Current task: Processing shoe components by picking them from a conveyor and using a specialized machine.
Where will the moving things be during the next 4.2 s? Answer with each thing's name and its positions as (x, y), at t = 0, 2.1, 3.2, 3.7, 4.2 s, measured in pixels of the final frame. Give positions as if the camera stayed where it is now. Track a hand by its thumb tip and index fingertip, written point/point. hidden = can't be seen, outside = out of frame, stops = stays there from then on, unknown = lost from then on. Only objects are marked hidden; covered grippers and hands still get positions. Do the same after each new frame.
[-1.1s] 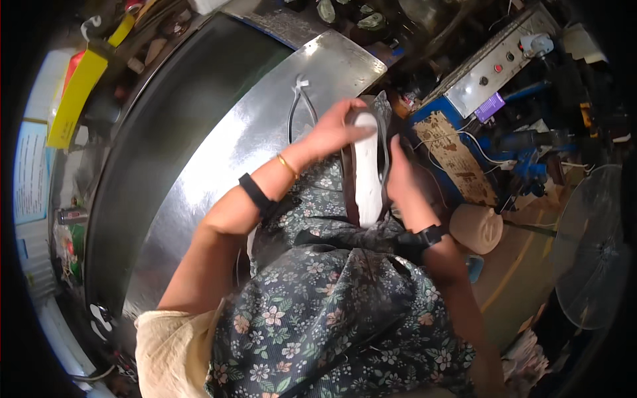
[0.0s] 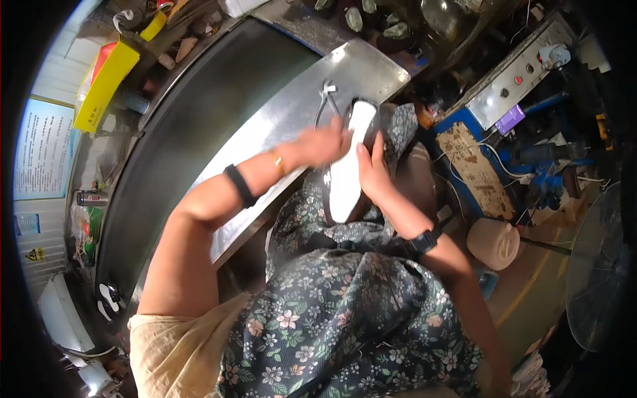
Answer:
dark shoe with white insole: (350, 162) (603, 171) (612, 164) hidden hidden
left hand: (348, 138)/(338, 128) (352, 157)/(355, 156) (352, 151)/(355, 151) (252, 158)/(249, 151) (158, 226)/(155, 233)
right hand: (359, 148)/(378, 133) (595, 163)/(599, 160) (584, 155)/(595, 151) (534, 75)/(537, 66) (547, 125)/(550, 119)

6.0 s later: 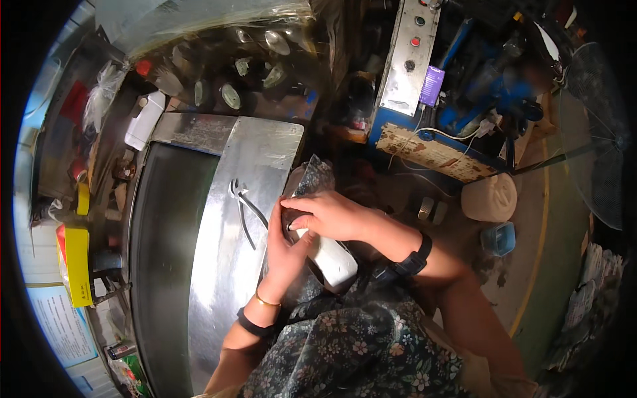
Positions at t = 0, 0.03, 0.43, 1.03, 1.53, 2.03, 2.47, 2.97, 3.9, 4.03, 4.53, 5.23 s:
dark shoe with white insole: (322, 251) (322, 248) (316, 223) (306, 202) (296, 277) (308, 265) (309, 269) (283, 275) (257, 326) (292, 336) (315, 302) (312, 300)
metal lasting pliers: (244, 207) (244, 207) (244, 207) (244, 207) (244, 207) (244, 207) (244, 207) (244, 207) (244, 207) (244, 207) (244, 207) (342, 217)
left hand: (314, 235)/(285, 199) (313, 235)/(284, 200) (310, 234)/(286, 199) (310, 232)/(285, 196) (307, 216)/(279, 190) (306, 213)/(282, 197) (312, 207)/(289, 192) (268, 207)/(281, 205) (230, 225)/(261, 221) (311, 276)/(324, 259) (351, 274)/(353, 254) (349, 276)/(351, 261)
right hand: (297, 224)/(288, 206) (297, 224)/(288, 206) (298, 227)/(288, 206) (298, 221)/(290, 196) (348, 228)/(340, 218) (335, 196)/(327, 199) (320, 208)/(332, 203) (314, 241)/(320, 214) (330, 273)/(295, 242) (341, 281)/(322, 260) (315, 236)/(317, 231) (346, 229)/(354, 229)

